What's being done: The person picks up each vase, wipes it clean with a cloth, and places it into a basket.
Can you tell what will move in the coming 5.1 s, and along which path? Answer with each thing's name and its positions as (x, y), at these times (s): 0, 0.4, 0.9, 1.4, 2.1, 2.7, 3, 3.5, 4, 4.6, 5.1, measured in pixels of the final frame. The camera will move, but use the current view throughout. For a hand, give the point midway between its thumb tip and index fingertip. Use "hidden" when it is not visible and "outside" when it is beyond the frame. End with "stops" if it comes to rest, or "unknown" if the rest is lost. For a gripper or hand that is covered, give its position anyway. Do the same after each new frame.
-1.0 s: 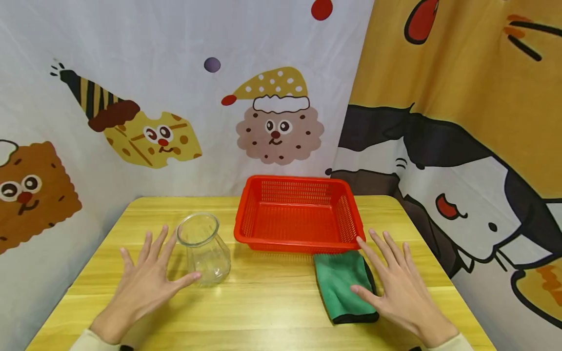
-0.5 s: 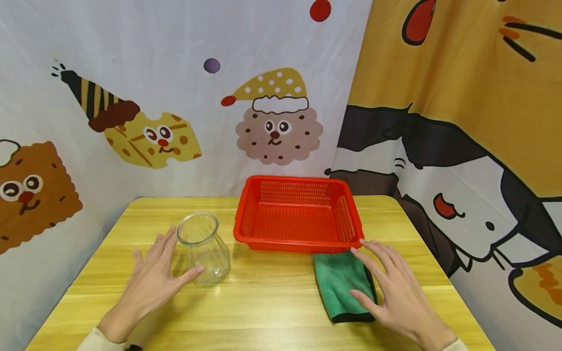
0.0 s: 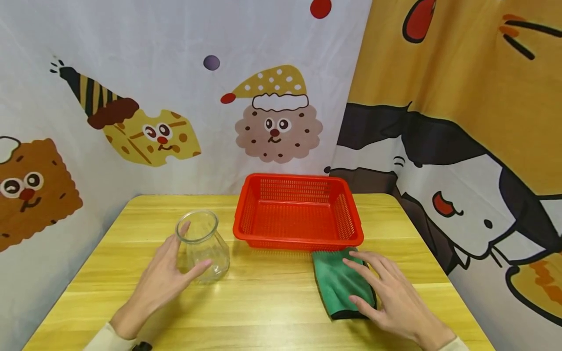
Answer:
clear glass vase: (205, 249) (205, 249) (205, 250) (206, 251) (215, 258) (224, 262) (228, 262) (234, 265) (243, 265) (256, 265) (264, 259)
green cloth with black edge: (342, 284) (342, 284) (342, 284) (342, 284) (342, 284) (338, 283) (337, 281) (336, 281) (333, 282) stops
left hand: (199, 240) (202, 241) (202, 240) (205, 243) (214, 252) (225, 257) (229, 259) (236, 260) (246, 262) (259, 260) (269, 256)
right hand: (348, 281) (341, 282) (340, 281) (336, 281) (335, 285) (335, 283) (335, 276) (332, 272) (328, 274) stops

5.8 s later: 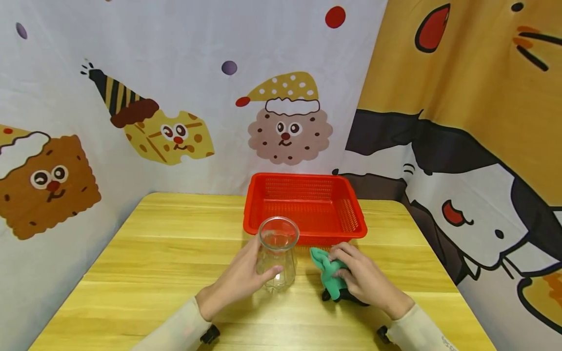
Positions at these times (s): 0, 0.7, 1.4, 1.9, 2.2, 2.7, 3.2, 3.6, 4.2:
green cloth with black edge: (332, 275) (315, 257) (309, 254) (300, 260) (299, 261) (297, 261) (296, 266) (297, 269) (298, 274)
right hand: (331, 270) (317, 244) (307, 240) (300, 237) (298, 238) (294, 244) (292, 250) (292, 254) (292, 260)

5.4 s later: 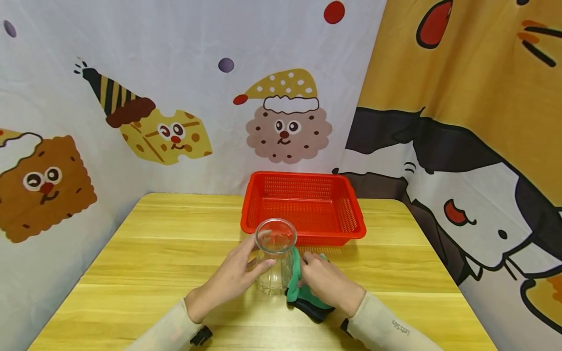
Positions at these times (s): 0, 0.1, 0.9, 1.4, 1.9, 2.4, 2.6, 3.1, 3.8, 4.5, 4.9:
green cloth with black edge: (303, 291) (304, 291) (302, 290) (303, 290) (302, 289) (301, 283) (300, 280) (299, 276) stops
right hand: (300, 280) (301, 282) (296, 275) (295, 270) (297, 267) (296, 262) (296, 259) (295, 254) (297, 249) (295, 254) (293, 258)

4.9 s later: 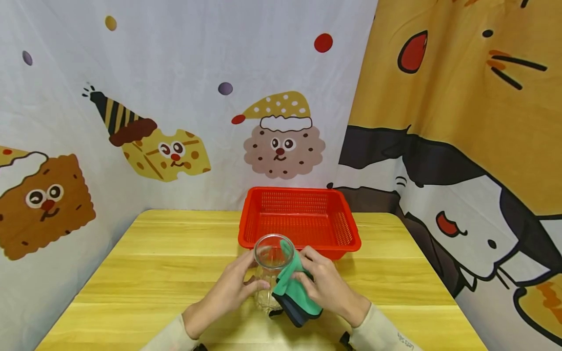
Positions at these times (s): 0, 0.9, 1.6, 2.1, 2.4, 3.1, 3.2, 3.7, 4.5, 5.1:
green cloth with black edge: (295, 285) (297, 293) (301, 304) stops
right hand: (290, 269) (291, 278) (295, 283) (300, 296) (298, 299) (298, 301) (298, 300) (297, 298) (296, 296) (292, 291)

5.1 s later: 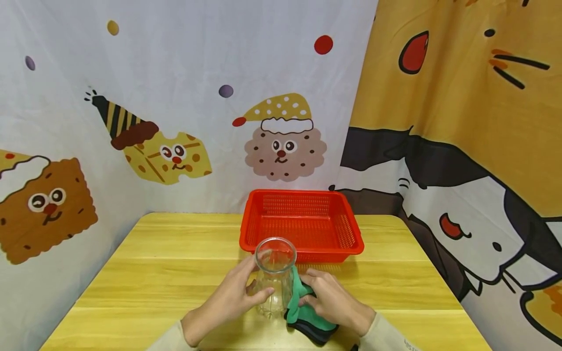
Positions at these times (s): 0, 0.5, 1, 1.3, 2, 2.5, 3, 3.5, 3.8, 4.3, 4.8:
green cloth with black edge: (304, 310) (304, 309) (303, 308) (302, 307) (301, 300) (300, 295) (299, 291) stops
right hand: (294, 295) (294, 290) (294, 287) (294, 286) (295, 279) (293, 274) (293, 270) (295, 265) (294, 266) (292, 271) (290, 274)

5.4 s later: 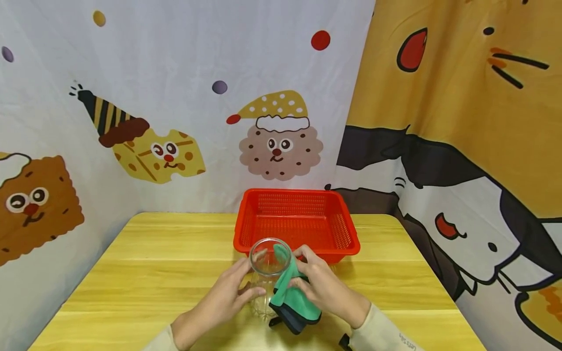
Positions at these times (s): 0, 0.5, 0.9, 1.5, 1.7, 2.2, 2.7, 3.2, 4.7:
green cloth with black edge: (293, 292) (294, 294) (294, 297) (297, 303) (297, 307) (298, 313) (298, 313) (297, 312) (296, 299)
right hand: (285, 281) (285, 283) (286, 285) (289, 291) (291, 294) (291, 305) (291, 303) (290, 302) (287, 283)

